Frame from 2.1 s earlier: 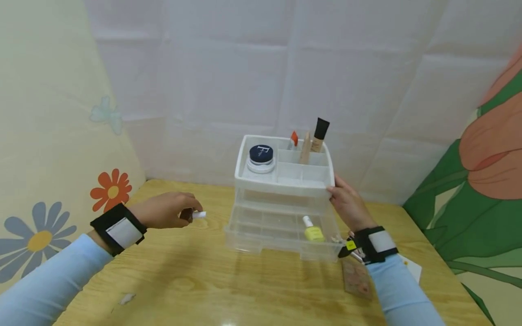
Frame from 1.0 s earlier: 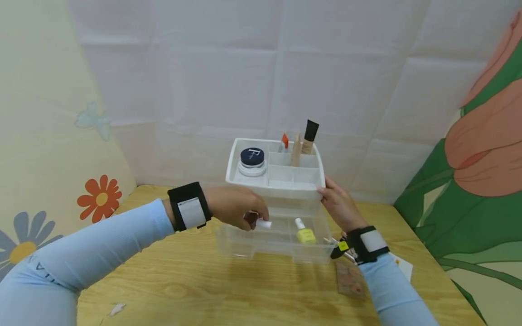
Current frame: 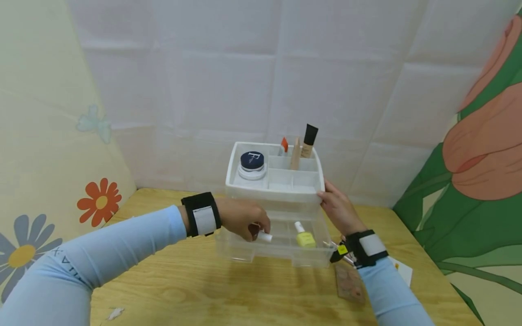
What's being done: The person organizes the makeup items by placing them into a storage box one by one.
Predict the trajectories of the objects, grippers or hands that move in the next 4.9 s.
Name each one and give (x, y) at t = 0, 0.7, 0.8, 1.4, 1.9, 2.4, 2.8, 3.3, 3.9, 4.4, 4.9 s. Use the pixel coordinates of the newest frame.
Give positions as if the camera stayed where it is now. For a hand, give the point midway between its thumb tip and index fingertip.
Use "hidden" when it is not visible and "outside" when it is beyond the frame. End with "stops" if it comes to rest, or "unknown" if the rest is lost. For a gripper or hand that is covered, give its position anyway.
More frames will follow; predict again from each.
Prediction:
clear plastic drawer: (276, 239) (276, 239) (276, 239) (276, 239) (276, 239) (275, 239) (274, 236) (273, 226) (273, 212) (273, 207) (273, 205)
left hand: (269, 239) (271, 231) (271, 231) (272, 249) (271, 248) (271, 247) (269, 241) (270, 228) (272, 212) (273, 205) (273, 203)

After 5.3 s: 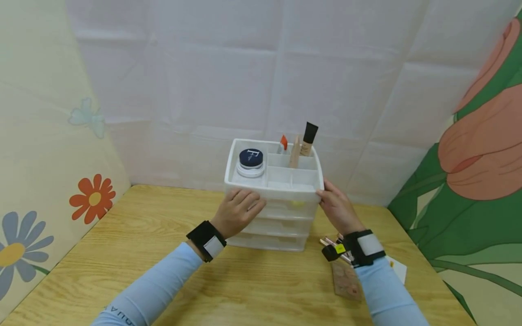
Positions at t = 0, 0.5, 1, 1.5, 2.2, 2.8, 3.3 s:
left hand: (272, 202) (263, 195) (240, 163) (244, 164) stops
right hand: (328, 182) (328, 180) (328, 180) (329, 181) (329, 181) (325, 186) (284, 225)

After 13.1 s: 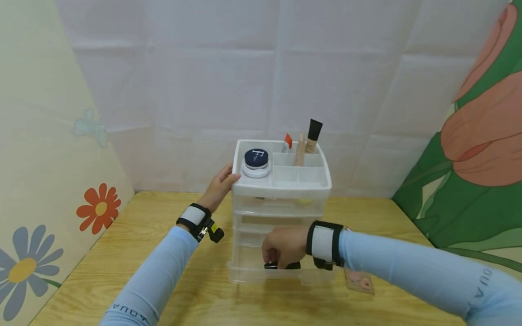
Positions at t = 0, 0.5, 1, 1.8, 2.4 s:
right hand: (284, 267) (285, 267) (296, 245) (359, 224) (373, 231)

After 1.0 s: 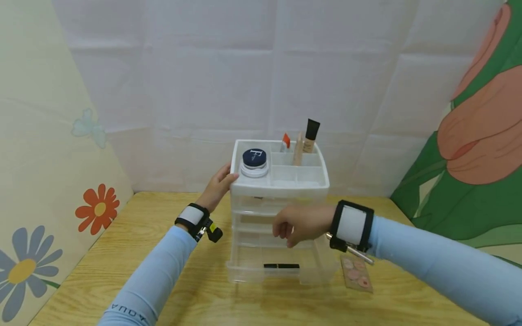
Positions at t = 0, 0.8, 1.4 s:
right hand: (294, 244) (356, 223) (370, 230)

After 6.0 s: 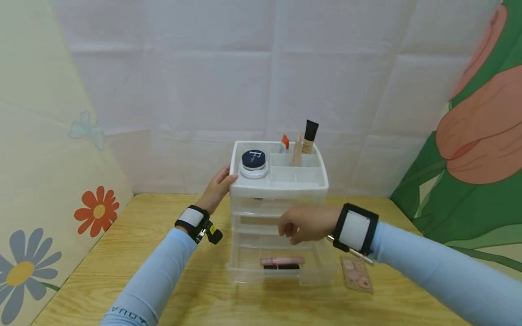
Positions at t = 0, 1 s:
right hand: (299, 242) (369, 225)

